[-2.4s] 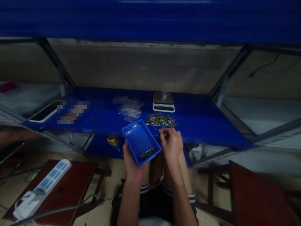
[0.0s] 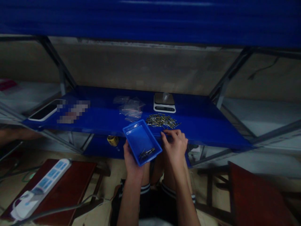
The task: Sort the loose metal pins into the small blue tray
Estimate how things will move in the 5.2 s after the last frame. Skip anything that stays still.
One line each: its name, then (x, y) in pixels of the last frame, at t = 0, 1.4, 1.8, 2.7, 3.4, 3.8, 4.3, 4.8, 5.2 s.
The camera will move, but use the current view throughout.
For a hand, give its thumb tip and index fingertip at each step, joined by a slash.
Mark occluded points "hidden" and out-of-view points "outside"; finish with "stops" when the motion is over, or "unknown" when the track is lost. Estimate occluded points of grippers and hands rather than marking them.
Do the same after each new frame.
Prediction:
metal pin: hidden hidden hidden hidden (157, 128) (151, 138) hidden hidden hidden
right hand: (163, 132)/(164, 132) (171, 131)/(170, 132) (172, 130)/(171, 132) (157, 130)/(158, 128) (162, 129)/(161, 131) (158, 136)/(157, 136) (177, 132)/(185, 123) (174, 133)/(179, 123) (175, 133)/(183, 124)

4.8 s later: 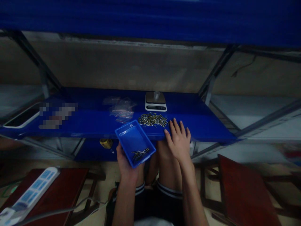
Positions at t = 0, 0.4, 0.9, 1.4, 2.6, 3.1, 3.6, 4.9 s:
right hand: (166, 131)/(170, 121) (167, 131)/(174, 122) (172, 130)/(173, 124) (177, 129)/(175, 125) (145, 137)/(144, 134) (170, 126)/(173, 124) (173, 124)/(174, 125) (163, 126)/(166, 124)

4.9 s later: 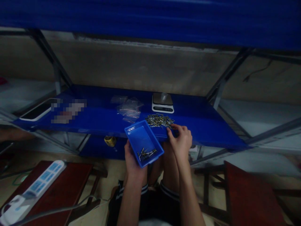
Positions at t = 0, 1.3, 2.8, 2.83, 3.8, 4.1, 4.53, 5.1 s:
metal pin: hidden hidden hidden hidden (158, 126) (153, 134) hidden hidden
right hand: (170, 128)/(172, 126) (173, 126)/(173, 129) (165, 130)/(166, 129) (164, 130)/(165, 128) (163, 128)/(162, 130) (159, 136)/(159, 140) (161, 130)/(162, 127) (163, 131)/(163, 133)

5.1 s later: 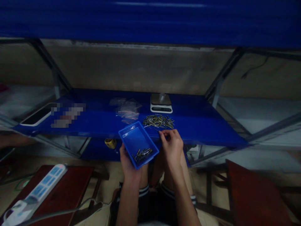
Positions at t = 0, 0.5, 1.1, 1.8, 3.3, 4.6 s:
metal pin: (157, 130) (157, 129) (144, 143) (143, 145) hidden hidden
left hand: (127, 141)/(133, 139) (127, 140)/(134, 138) (130, 140)/(138, 138) (130, 140)/(138, 140) (130, 140)/(138, 135) (131, 140)/(136, 137)
right hand: (161, 131)/(161, 133) (163, 131)/(164, 134) (149, 143)/(151, 145) (147, 145)/(150, 147) (165, 126)/(167, 122) (175, 123)/(172, 121)

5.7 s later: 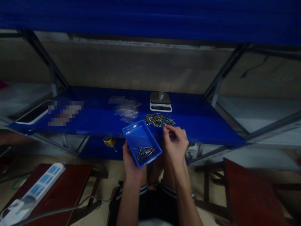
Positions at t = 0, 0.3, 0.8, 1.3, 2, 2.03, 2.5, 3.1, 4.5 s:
metal pin: hidden hidden (168, 122) (154, 129) hidden hidden hidden hidden hidden
right hand: (165, 128)/(164, 126) (169, 122)/(172, 120) (172, 123)/(170, 124) (160, 132)/(159, 132) (170, 125)/(179, 120) (169, 125)/(179, 121) (172, 127)/(177, 123) (177, 127)/(177, 127) (182, 126)/(182, 129)

